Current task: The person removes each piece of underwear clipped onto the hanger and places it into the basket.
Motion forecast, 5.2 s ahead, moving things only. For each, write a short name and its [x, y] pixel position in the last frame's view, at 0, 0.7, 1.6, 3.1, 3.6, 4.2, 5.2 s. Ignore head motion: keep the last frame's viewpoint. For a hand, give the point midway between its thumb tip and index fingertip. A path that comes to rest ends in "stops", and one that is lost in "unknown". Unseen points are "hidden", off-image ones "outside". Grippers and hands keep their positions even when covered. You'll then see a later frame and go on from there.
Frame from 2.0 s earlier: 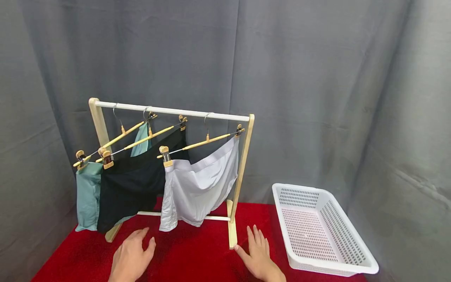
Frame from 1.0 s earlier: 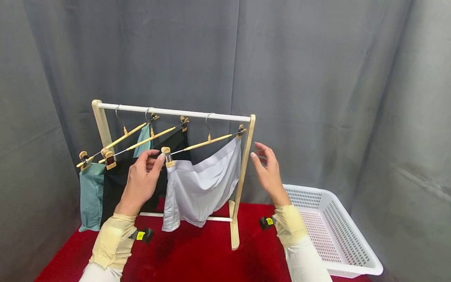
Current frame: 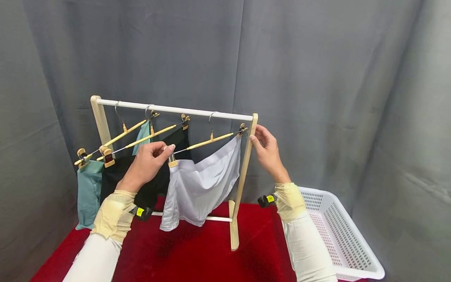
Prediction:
light gray underwear: [203, 185] [199, 191] [228, 192] [219, 196] [217, 219] [218, 227] [219, 229]
wooden clip hanger: [211, 141] [210, 140] [213, 142] [196, 145] [190, 180] [195, 198] [201, 207]
left hand: [174, 154] [175, 151] [175, 148] [149, 143] [141, 181] [149, 201] [164, 210]
right hand: [252, 132] [251, 132] [250, 131] [251, 133] [243, 164] [237, 183] [243, 190]

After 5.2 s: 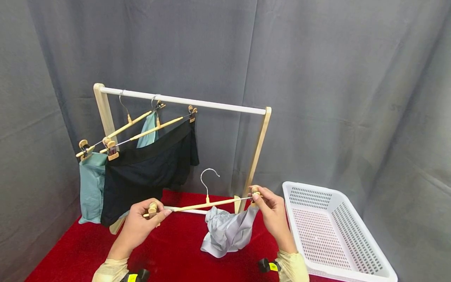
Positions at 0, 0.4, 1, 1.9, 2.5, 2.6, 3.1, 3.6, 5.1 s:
light gray underwear: [228, 230] [228, 231] [228, 230] [228, 244] [228, 244] [228, 244] [228, 244] [228, 244] [214, 240]
wooden clip hanger: [207, 204] [207, 205] [206, 205] [206, 205] [206, 206] [207, 206] [213, 213] [210, 208] [206, 202]
right hand: [252, 188] [252, 190] [251, 190] [251, 190] [252, 192] [251, 194] [253, 200] [227, 232] [223, 242]

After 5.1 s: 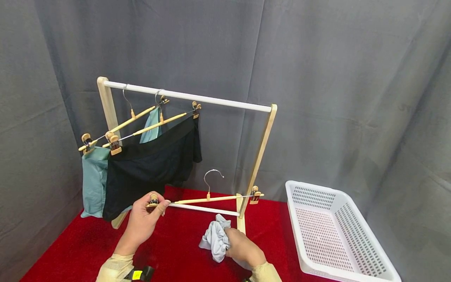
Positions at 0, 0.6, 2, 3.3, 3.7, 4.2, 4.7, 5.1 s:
light gray underwear: [216, 238] [217, 242] [250, 230] [309, 204] [321, 210] [322, 226] [321, 238] [332, 257]
right hand: [225, 240] [223, 241] [251, 217] [303, 189] [314, 193] [316, 207] [317, 219] [315, 229]

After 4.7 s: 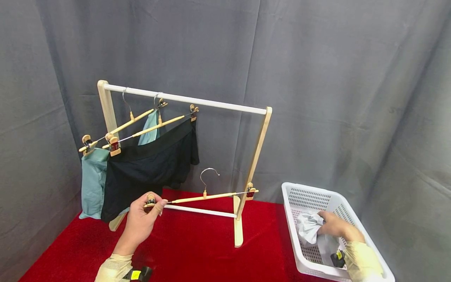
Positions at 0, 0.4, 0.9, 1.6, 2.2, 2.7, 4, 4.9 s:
light gray underwear: [311, 230] [326, 248] stops
wooden clip hanger: [205, 197] [203, 196] [202, 196] [200, 194] [196, 193] [191, 187] [213, 138] [219, 129]
left hand: [169, 200] [168, 200] [167, 199] [165, 198] [159, 197] [155, 195] [182, 153] [190, 142]
right hand: [313, 219] [310, 229] [312, 224] [283, 193] [259, 150] [256, 144] stops

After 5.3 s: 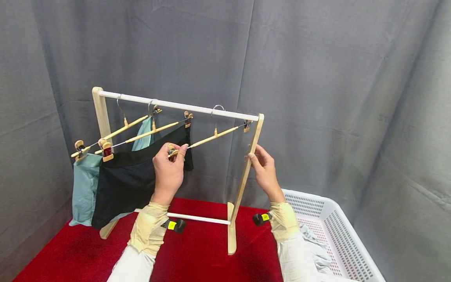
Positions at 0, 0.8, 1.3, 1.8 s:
left hand: [188, 148] [189, 152] [188, 153] [169, 154]

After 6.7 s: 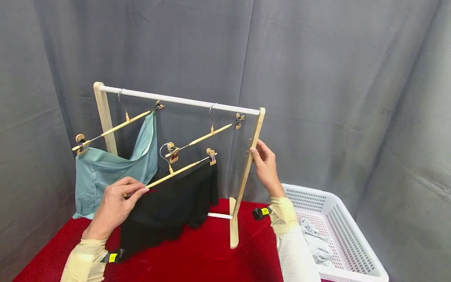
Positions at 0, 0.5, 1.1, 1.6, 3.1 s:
black underwear: [171, 208] [191, 215] [208, 215] [210, 212] [209, 226]
wooden clip hanger: [172, 175] [194, 189] [214, 185] [214, 184] [213, 197]
left hand: [153, 187] [173, 198] [191, 192] [194, 192] [190, 198]
right hand: [250, 145] [251, 145] [251, 148] [252, 154] [257, 188]

